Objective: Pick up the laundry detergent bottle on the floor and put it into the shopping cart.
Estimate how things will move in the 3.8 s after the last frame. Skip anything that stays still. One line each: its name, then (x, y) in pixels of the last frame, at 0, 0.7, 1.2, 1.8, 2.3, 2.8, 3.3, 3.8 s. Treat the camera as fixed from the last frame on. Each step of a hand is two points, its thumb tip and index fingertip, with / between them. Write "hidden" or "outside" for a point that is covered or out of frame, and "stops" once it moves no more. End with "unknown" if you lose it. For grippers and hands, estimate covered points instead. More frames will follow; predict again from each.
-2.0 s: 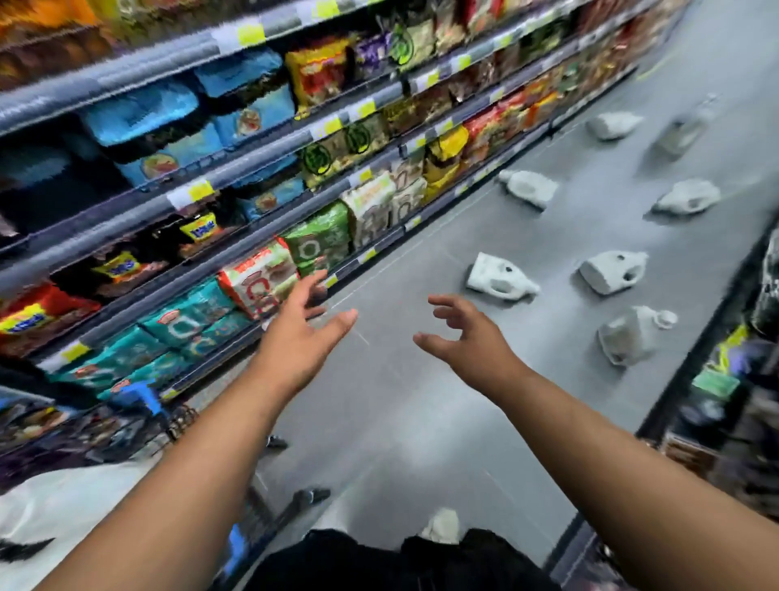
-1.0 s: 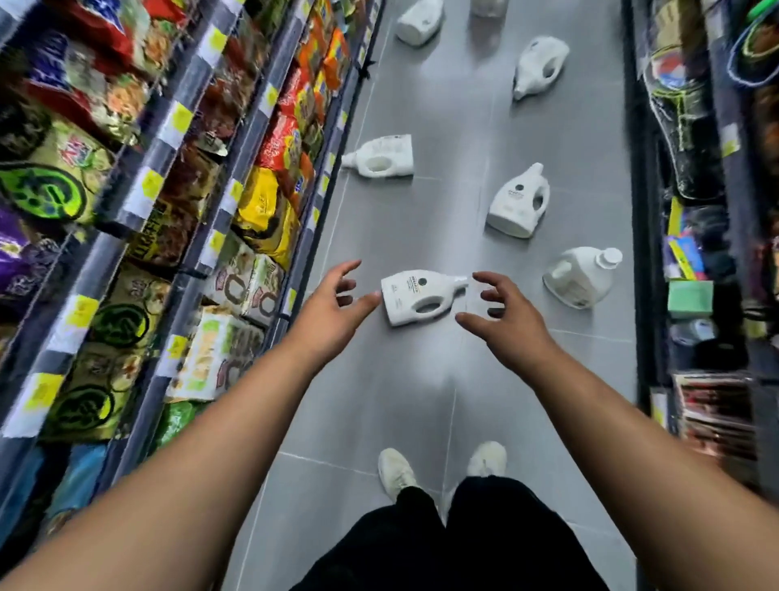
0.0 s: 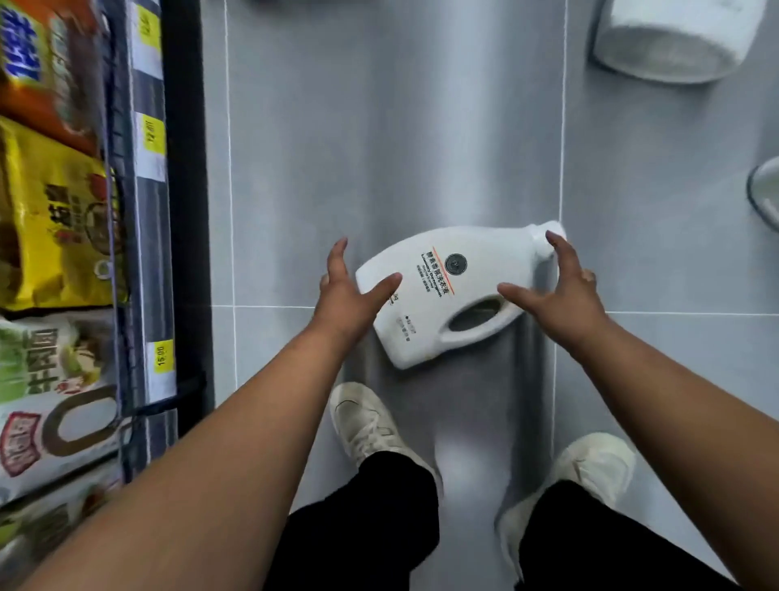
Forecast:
left hand: (403, 273)/(345, 239) (380, 272)/(349, 245) unknown
right hand: (501, 286)/(552, 231) (481, 267)/(532, 208) unknown

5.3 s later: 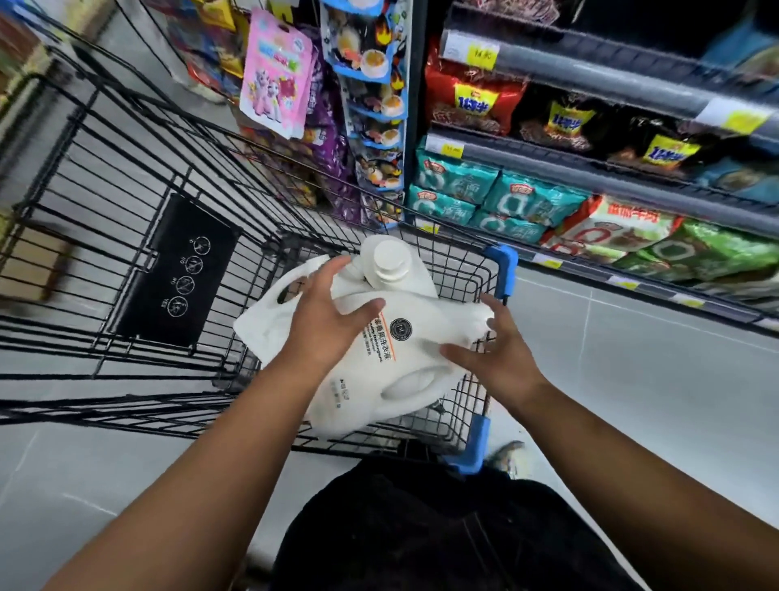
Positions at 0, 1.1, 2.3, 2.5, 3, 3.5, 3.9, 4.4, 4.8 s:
left hand: (387, 305)/(361, 260) outside outside outside outside outside outside outside outside
right hand: (443, 347)/(482, 292) outside outside outside outside outside outside outside outside

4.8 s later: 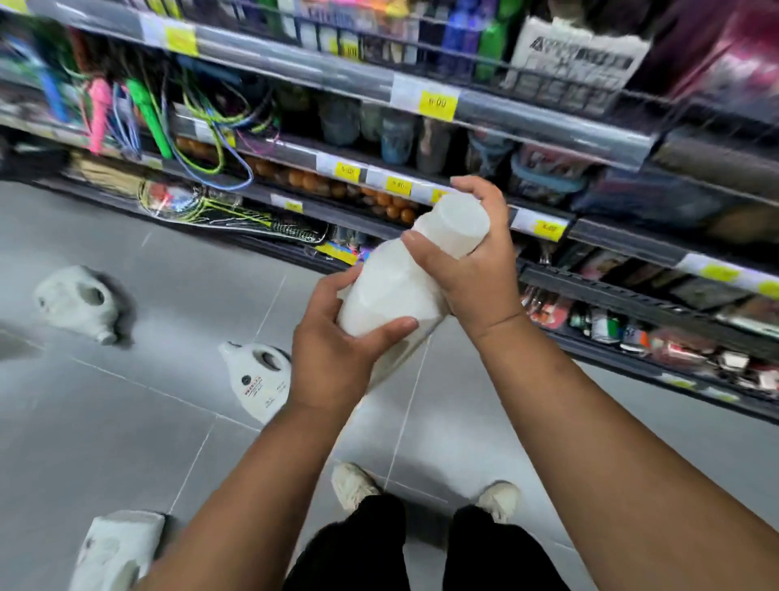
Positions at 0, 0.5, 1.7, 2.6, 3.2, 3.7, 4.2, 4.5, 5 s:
white laundry detergent bottle: (402, 290) outside hidden hidden hidden hidden outside outside outside

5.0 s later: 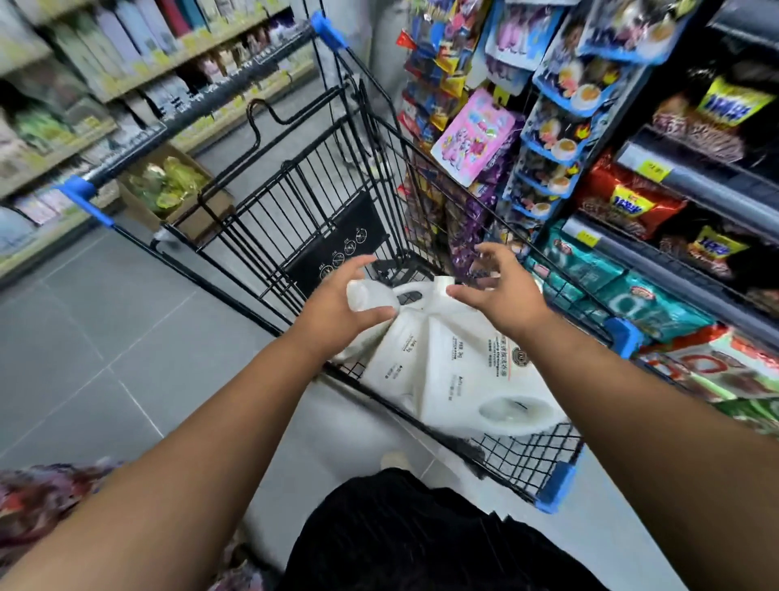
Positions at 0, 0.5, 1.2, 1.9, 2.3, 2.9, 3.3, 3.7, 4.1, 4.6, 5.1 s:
left hand: (402, 313)/(384, 258) outside unknown
right hand: (452, 290)/(478, 250) outside unknown

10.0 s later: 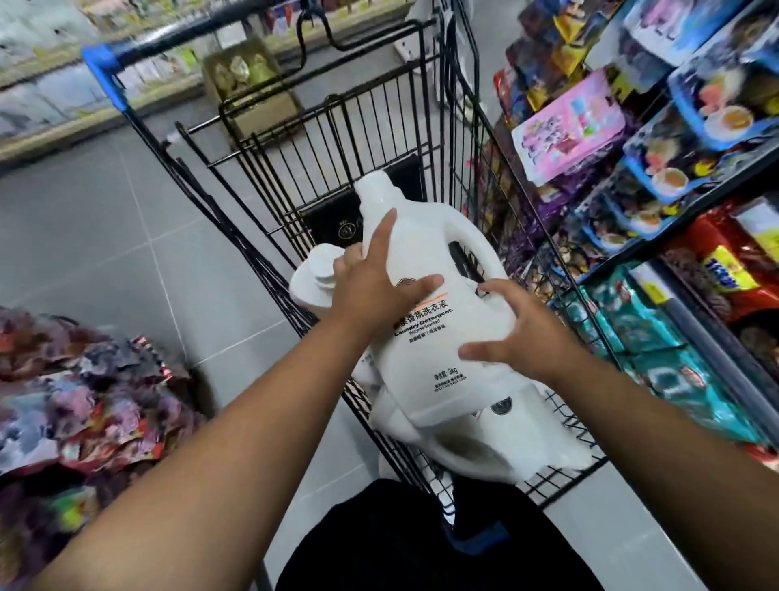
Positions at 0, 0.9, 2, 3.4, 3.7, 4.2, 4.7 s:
white laundry detergent bottle: (436, 307) (454, 316) (455, 270) hidden hidden hidden hidden
left hand: (440, 276)/(392, 210) (448, 301)/(412, 255) (541, 377)/(533, 309) unknown
right hand: (459, 358)/(477, 287) (464, 359)/(478, 294) (576, 411)/(640, 338) unknown

